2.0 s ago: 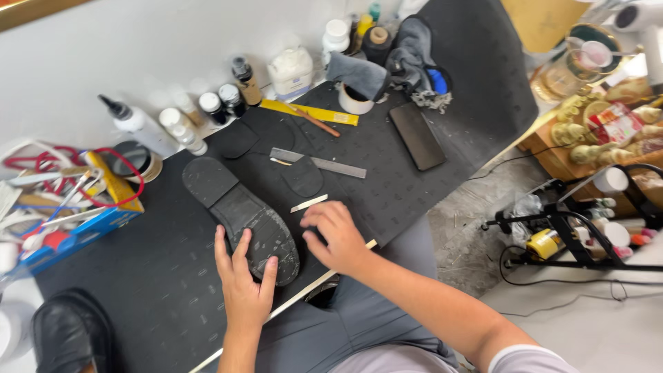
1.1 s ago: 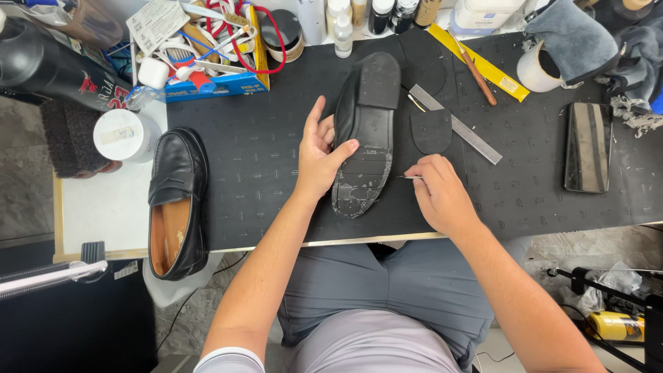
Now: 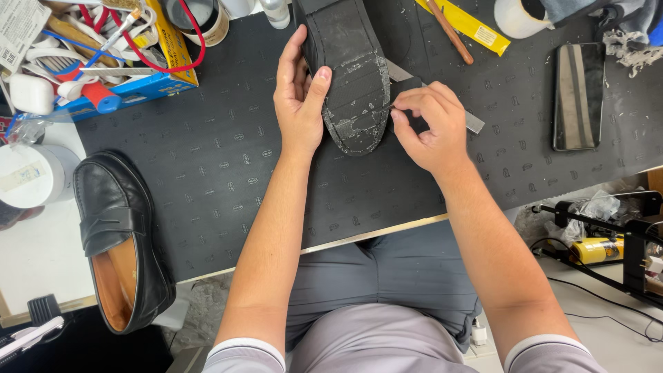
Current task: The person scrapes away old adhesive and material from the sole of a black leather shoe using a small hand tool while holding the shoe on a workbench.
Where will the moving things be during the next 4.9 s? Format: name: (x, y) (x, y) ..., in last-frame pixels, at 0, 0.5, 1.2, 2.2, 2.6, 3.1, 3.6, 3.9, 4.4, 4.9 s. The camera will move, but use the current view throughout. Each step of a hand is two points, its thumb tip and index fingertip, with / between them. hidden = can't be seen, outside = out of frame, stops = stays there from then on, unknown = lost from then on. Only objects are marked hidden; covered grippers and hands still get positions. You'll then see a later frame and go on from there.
black leather loafer with worn sole: (347, 60) (352, 66) (354, 71) (355, 74) (354, 75) (353, 78) (352, 79) (351, 80) (354, 81) (351, 73)
small white-handled scraper blade: (398, 108) (401, 112) (399, 119) (397, 118) (401, 121) (394, 116) hidden hidden hidden (411, 120)
left hand: (325, 69)/(301, 29) (330, 74)/(304, 35) (332, 73)/(307, 39) (333, 74)/(306, 40) (332, 71)/(304, 38) (342, 86)/(309, 50) (347, 89)/(313, 51) (347, 89)/(313, 51) (346, 87)/(312, 50) (384, 126)/(390, 111)
right hand: (397, 111)/(402, 109) (394, 114)/(406, 114) (404, 116)/(402, 119) (393, 119)/(407, 124) (399, 124)/(411, 124) (393, 119)/(399, 115) (394, 117)/(396, 111) (392, 122)/(393, 114) (404, 125)/(405, 119) (385, 139)/(397, 94)

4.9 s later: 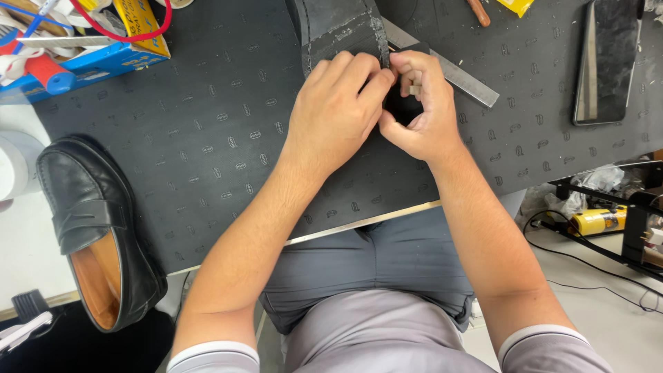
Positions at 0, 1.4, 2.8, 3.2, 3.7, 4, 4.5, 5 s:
black leather loafer with worn sole: (340, 33) (342, 26) outside (334, 16) (331, 34) (335, 41) (337, 45) (340, 49)
small white-handled scraper blade: (411, 89) (420, 96) (450, 76) (415, 87) (413, 100) (398, 108) (389, 108) (384, 110)
left hand: (379, 98)/(387, 80) (384, 79)/(385, 78) (391, 91)/(387, 82) (355, 102)/(347, 76) (325, 55)/outside (321, 54)/(283, 5) (320, 51)/(286, 5) (317, 52)/(288, 9)
right hand: (381, 112)/(395, 58) (368, 138)/(413, 48) (428, 86)/(447, 58) (405, 96)/(406, 83) (407, 117)/(407, 93) (398, 114)/(398, 106) (390, 108)/(386, 101) (384, 106)/(381, 104)

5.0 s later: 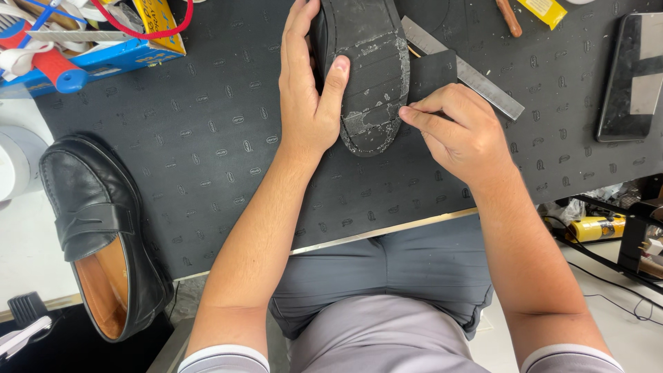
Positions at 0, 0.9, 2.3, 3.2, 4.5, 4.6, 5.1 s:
right hand: (407, 114)/(405, 113) (405, 109)/(401, 112) (402, 115)/(408, 112) (413, 113)/(419, 110) (401, 120)/(404, 116) (401, 119)/(403, 115) (409, 114)/(398, 117)

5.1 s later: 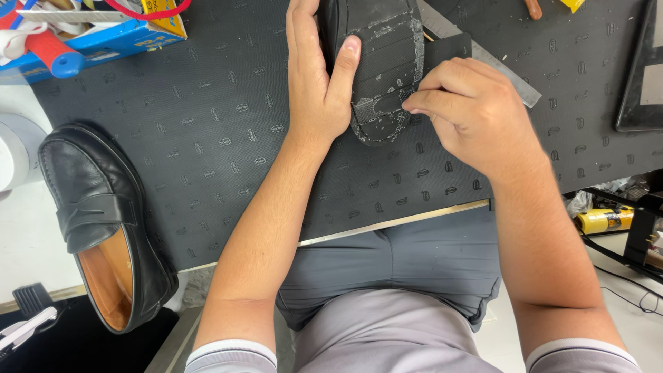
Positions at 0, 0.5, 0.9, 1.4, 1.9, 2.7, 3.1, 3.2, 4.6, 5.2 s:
right hand: (423, 102)/(412, 105) (418, 104)/(417, 100) (416, 106)/(420, 105) (413, 108)/(415, 104) (409, 105)/(409, 105) (401, 105)/(405, 105) (420, 107)/(417, 102) (421, 105)/(416, 101) (425, 101)/(409, 107) (410, 103)/(405, 109)

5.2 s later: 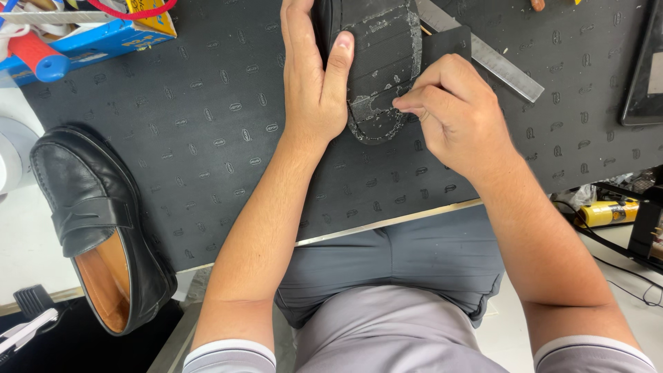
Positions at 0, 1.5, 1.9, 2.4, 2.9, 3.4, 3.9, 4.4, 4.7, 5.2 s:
small white-handled scraper blade: (402, 109) (432, 86) (457, 70) (471, 66) (467, 66) (472, 59) (482, 78) (481, 78) stops
left hand: (344, 39)/outside (392, 115)/(399, 96) (399, 112)/(395, 106) (392, 105)/(387, 97) (389, 115)/(388, 112) (420, 107)/(416, 90) (402, 98)/(393, 101) (410, 107)/(405, 92) (394, 121)/(393, 113) (416, 106)/(407, 92)
right hand: (409, 99)/(404, 105) (432, 86)/(434, 82) (460, 72)/(467, 64) (476, 65)/(479, 64) (473, 64)/(475, 66) (480, 62)/(482, 61) (495, 62)/(500, 61) (492, 64)/(496, 63) (490, 62)/(494, 61) (487, 64)/(490, 63)

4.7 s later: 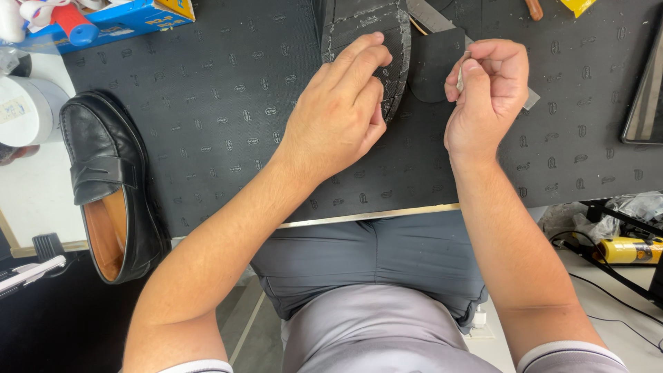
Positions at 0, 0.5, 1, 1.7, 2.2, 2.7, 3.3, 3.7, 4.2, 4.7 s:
black leather loafer with worn sole: (365, 29) (363, 42) (364, 41) (371, 42) (371, 42) (376, 47) stops
small white-handled scraper blade: (462, 75) (458, 75) (460, 77) (457, 71) (422, 87) (407, 97) (397, 97) (411, 102) (407, 106) (449, 93)
left hand: (375, 106)/(373, 98) (399, 96)/(391, 83) (389, 93)/(381, 89) (343, 107)/(340, 102) (367, 118)/(341, 83) (361, 104)/(335, 61) (362, 104)/(334, 61) (363, 106)/(338, 63) (365, 107)/(340, 65) (353, 100)/(339, 64)
right hand: (471, 61)/(475, 59) (468, 62)/(470, 60) (470, 63)/(473, 62) (466, 63)/(466, 64) (416, 85)/(416, 82) (406, 98)/(403, 90) (391, 98)/(398, 98) (391, 100)/(401, 97) (388, 104)/(398, 99) (441, 94)/(450, 92)

